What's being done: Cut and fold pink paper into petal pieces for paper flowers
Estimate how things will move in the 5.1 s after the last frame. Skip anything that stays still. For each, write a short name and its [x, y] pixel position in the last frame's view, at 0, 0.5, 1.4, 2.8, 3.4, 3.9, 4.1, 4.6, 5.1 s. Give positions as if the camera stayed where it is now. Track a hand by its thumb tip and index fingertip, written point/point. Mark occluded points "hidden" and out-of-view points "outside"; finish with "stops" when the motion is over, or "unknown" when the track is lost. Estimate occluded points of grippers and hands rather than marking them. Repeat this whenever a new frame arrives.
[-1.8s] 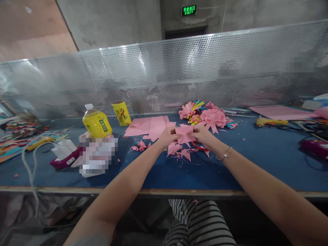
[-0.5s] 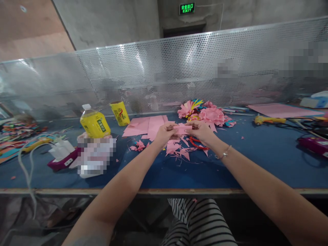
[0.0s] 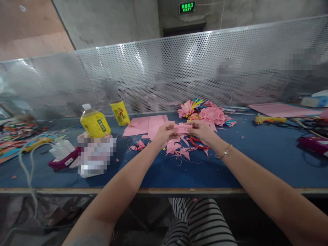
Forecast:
small pink paper sheet: [182, 129] [183, 130] [184, 133] [182, 134] [181, 135] [181, 136] [183, 137] [178, 135] [181, 131]
left hand: [179, 130]/[177, 126] [178, 130]/[176, 127] [183, 133]/[180, 130] [180, 129]/[179, 131] [180, 131]/[180, 132] [177, 133]/[176, 134] [180, 134]/[178, 135] [175, 130]/[173, 132] [179, 125]/[178, 129]
right hand: [186, 130]/[185, 125] [186, 131]/[184, 126] [185, 130]/[185, 132] [185, 130]/[184, 131] [184, 132]/[183, 132] [185, 133]/[185, 134] [184, 134]/[186, 135] [180, 139]/[179, 133] [184, 133]/[185, 135]

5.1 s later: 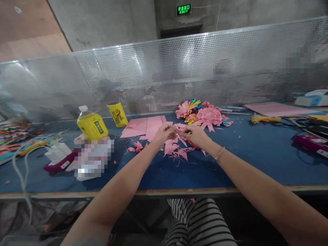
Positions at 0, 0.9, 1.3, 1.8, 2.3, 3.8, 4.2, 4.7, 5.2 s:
left hand: [177, 126]/[176, 130] [180, 135]/[181, 133] [179, 135]/[180, 132] [177, 132]/[174, 128] [169, 132]/[175, 129] [178, 133]/[176, 127] [180, 135]/[179, 131] [180, 137]/[180, 133] [182, 137]/[181, 134]
right hand: [182, 133]/[183, 136] [183, 135]/[179, 131] [184, 134]/[183, 130] [183, 131]/[184, 128] [186, 130]/[185, 128] [183, 130]/[181, 125] [183, 130]/[181, 130] [182, 131]/[182, 133] [182, 130]/[182, 133]

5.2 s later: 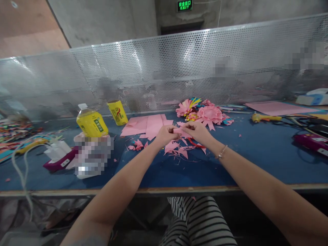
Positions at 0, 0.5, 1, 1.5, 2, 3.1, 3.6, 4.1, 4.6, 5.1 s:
small pink paper sheet: [179, 131] [181, 131] [182, 129] [177, 123] [177, 128] [177, 128] [175, 128] [176, 131] [184, 127] [181, 125]
left hand: [182, 136]/[182, 132] [179, 128]/[178, 130] [178, 127]/[179, 129] [171, 121]/[173, 124] [175, 126]/[173, 129] [176, 126]/[174, 125] [175, 127]/[173, 127] [139, 134]/[130, 129] [189, 126]/[183, 128] [186, 129]/[182, 128]
right hand: [183, 129]/[182, 131] [184, 128]/[184, 130] [187, 126]/[188, 128] [187, 124]/[186, 126] [183, 129]/[182, 125] [180, 132]/[183, 134] [179, 134]/[183, 134] [178, 135]/[184, 136] [182, 133]/[185, 132] [183, 127]/[186, 129]

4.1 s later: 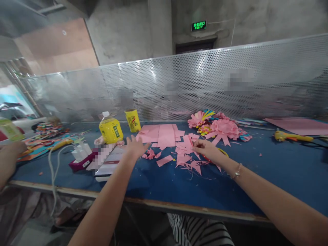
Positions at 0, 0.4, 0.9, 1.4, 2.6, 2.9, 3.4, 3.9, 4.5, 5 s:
small pink paper sheet: [189, 143] [197, 139] [193, 137] [196, 138] [197, 137] [198, 138] [198, 140] stops
left hand: [151, 142]/[143, 137] [202, 140]/[196, 140] [199, 142]/[195, 140] [195, 140]/[195, 139] [193, 138]/[190, 135] [195, 139]/[192, 136] [195, 138]/[194, 136] [194, 138]/[197, 136] [196, 138]/[193, 133] [197, 140]/[195, 133]
right hand: [191, 148]/[196, 149] [195, 145]/[198, 145] [197, 140]/[199, 142] unknown

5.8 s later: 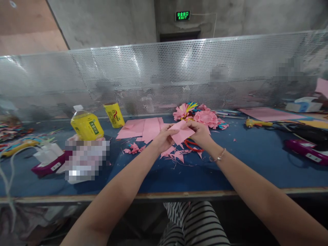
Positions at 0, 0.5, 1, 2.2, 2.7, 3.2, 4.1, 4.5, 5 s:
left hand: [179, 131]/[177, 125] [179, 134]/[178, 127] [179, 133]/[179, 127] [180, 133]/[180, 128] [181, 130]/[181, 127] [181, 130]/[181, 129] [180, 132]/[181, 133] stops

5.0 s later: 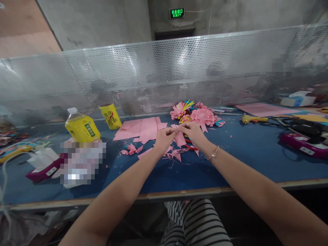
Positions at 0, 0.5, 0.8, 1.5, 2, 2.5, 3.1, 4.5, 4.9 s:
small pink paper sheet: [179, 137] [176, 134] [176, 132] [179, 129] [179, 129] [180, 128] [179, 130] [175, 130] [175, 129]
left hand: [179, 131]/[179, 133] [174, 128]/[175, 131] [174, 128]/[174, 128] [178, 132]/[175, 129] [178, 131]/[175, 130] [176, 128]/[177, 126] [177, 129]/[178, 127] [174, 128]/[174, 129] [176, 129]/[175, 129]
right hand: [178, 128]/[178, 129] [181, 129]/[178, 129] [178, 135]/[175, 131] [185, 126]/[181, 124] [180, 128]/[178, 128] [178, 128]/[178, 128] stops

